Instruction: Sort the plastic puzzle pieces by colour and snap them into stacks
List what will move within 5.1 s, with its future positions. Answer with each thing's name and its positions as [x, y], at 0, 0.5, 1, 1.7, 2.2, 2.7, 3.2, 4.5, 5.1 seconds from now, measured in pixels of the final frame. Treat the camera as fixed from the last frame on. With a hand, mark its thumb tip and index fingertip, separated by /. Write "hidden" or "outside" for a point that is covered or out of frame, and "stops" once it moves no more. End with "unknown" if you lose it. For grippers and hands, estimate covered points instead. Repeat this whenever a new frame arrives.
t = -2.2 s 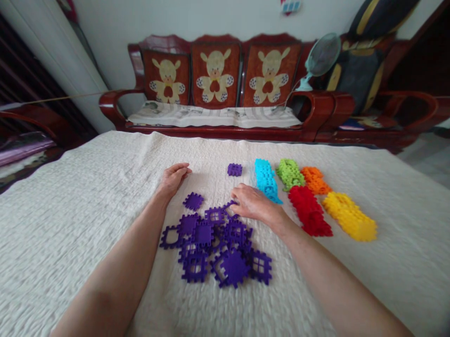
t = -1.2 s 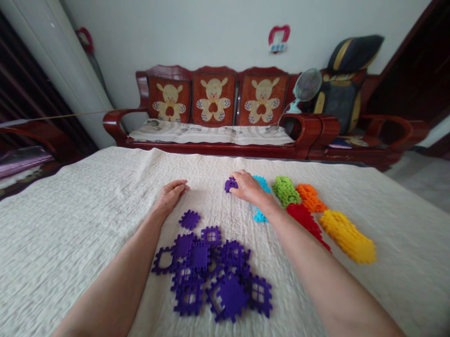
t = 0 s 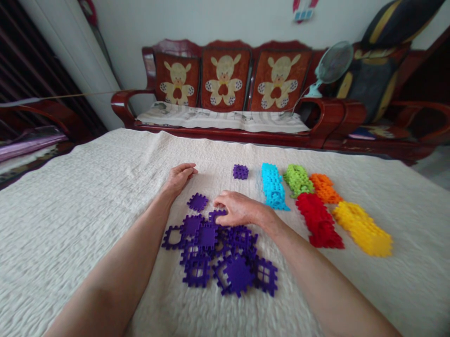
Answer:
purple window puzzle piece: [217, 217] [217, 216] [226, 200] [240, 168] [238, 169] [241, 167] [241, 167] [241, 167] hidden
solid purple puzzle piece: [198, 202] [198, 202] [198, 202] [198, 202] [198, 202] [198, 202] [216, 190] [231, 186] [243, 167]
right hand: [221, 219]/[214, 211] [220, 227]/[209, 215] [231, 193]/[229, 193] [244, 176]/[238, 168] [236, 177]/[231, 169] [195, 210]/[195, 196] [216, 198]/[213, 190] [233, 194]/[233, 186] [242, 169]/[246, 162]

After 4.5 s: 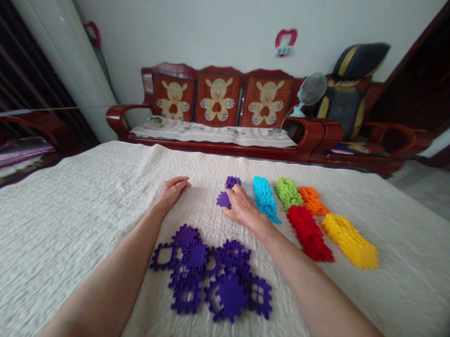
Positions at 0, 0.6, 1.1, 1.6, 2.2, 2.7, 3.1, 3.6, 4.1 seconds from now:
solid purple puzzle piece: [224, 199] [235, 181] [233, 181] [233, 178] [232, 179] [232, 179] [232, 179] [232, 179] hidden
purple window puzzle piece: [235, 253] [235, 253] [235, 253] [235, 253] [235, 251] [233, 215] [234, 211] [232, 200] [229, 184]
right hand: [226, 207]/[226, 199] [235, 182]/[238, 175] [233, 181]/[236, 177] [236, 183]/[234, 171] [232, 248]/[225, 242] [239, 213]/[240, 213] [242, 209]/[237, 205] [236, 206]/[227, 195] [232, 194]/[227, 181]

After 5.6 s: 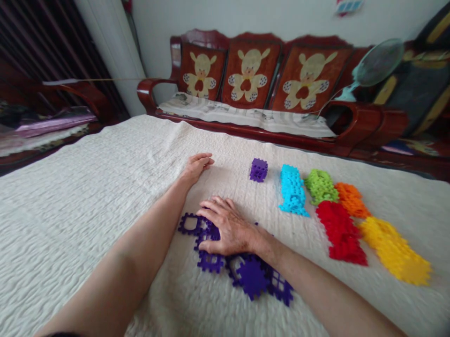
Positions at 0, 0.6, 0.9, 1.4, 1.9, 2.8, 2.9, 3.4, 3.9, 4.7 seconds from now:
purple arch-frame puzzle piece: [190, 224] [190, 224] [197, 229] [245, 195] [247, 197] [259, 173] [258, 176] hidden hidden hidden
solid purple puzzle piece: [209, 211] [209, 211] [209, 211] [209, 211] [209, 211] [209, 211] [209, 211] [209, 211] [243, 218] [240, 208]
pile of purple puzzle pieces: [233, 258] [243, 262] [247, 263] [248, 258] [248, 258] [248, 258] [248, 258] [248, 258] [253, 260] [243, 239]
left hand: [210, 158]/[211, 156] [210, 158]/[211, 155] [211, 158]/[211, 156] [212, 159]/[211, 157] [211, 159]/[211, 157] [213, 160]/[213, 158] [214, 161]/[214, 159] [225, 205]/[225, 192] [243, 279]/[244, 222] [227, 214]/[242, 208]
right hand: [199, 248]/[196, 216] [206, 239]/[198, 233] [206, 240]/[197, 239] [253, 188]/[246, 192] [250, 193]/[248, 195] [265, 173]/[262, 167] [268, 181]/[260, 177] [290, 237]/[279, 230] [262, 292]/[268, 245] [297, 257]/[287, 246]

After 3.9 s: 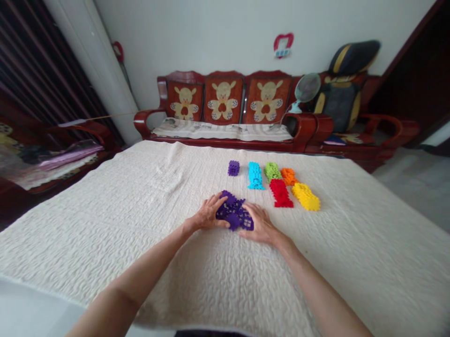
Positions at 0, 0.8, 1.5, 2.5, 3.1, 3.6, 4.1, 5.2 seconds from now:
solid purple puzzle piece: [225, 195] [224, 191] [230, 172] [232, 172] hidden hidden hidden hidden
pile of purple puzzle pieces: [232, 213] [225, 203] stops
left hand: [228, 226]/[227, 198] [217, 196]/[225, 192] [223, 175]/[228, 170] [212, 179]/[215, 178] [211, 186]/[214, 185] [220, 190]/[221, 189] stops
right hand: [240, 231]/[241, 207] [258, 211]/[253, 207] [258, 211]/[253, 208] [258, 211]/[252, 208] [261, 213]/[252, 206] [263, 214]/[255, 211] [285, 217]/[280, 208] [293, 202]/[289, 201]

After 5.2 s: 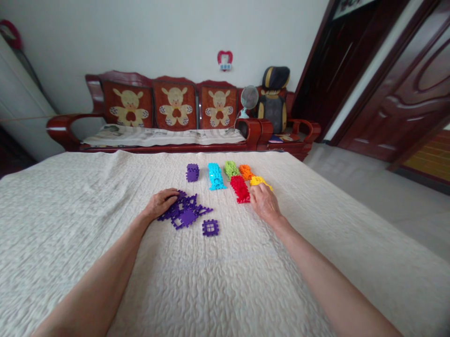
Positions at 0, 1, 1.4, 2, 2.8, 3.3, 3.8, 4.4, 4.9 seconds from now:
solid purple puzzle piece: hidden hidden hidden hidden [178, 195] [169, 187] [157, 186] [183, 179] [188, 179]
left hand: [177, 198]/[179, 196] [178, 198]/[180, 196] [178, 197]/[180, 195] [176, 197]/[178, 192] [181, 199]/[180, 192] [162, 185]/[166, 189] [153, 185]/[154, 185] [178, 180]/[178, 177] [182, 178]/[184, 177]
right hand: [251, 194]/[249, 194] [254, 200]/[248, 201] [252, 199]/[246, 197] [237, 202]/[235, 205] [215, 199]/[210, 198] stops

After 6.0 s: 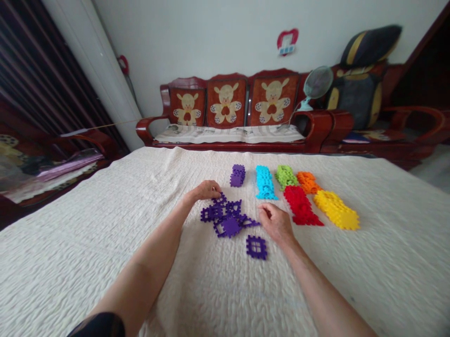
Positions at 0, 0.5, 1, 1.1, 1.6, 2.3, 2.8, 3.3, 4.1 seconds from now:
purple window puzzle piece: [219, 199] [231, 191] [234, 187] [234, 185] [226, 193] [231, 190] [235, 183] stops
left hand: [218, 196]/[219, 194] [224, 190]/[229, 185] [228, 187]/[229, 187] [228, 186]/[229, 186] [217, 186]/[221, 186] [228, 185]/[226, 184] [231, 179]/[231, 177] [227, 183]/[230, 177] [229, 196]/[229, 196]

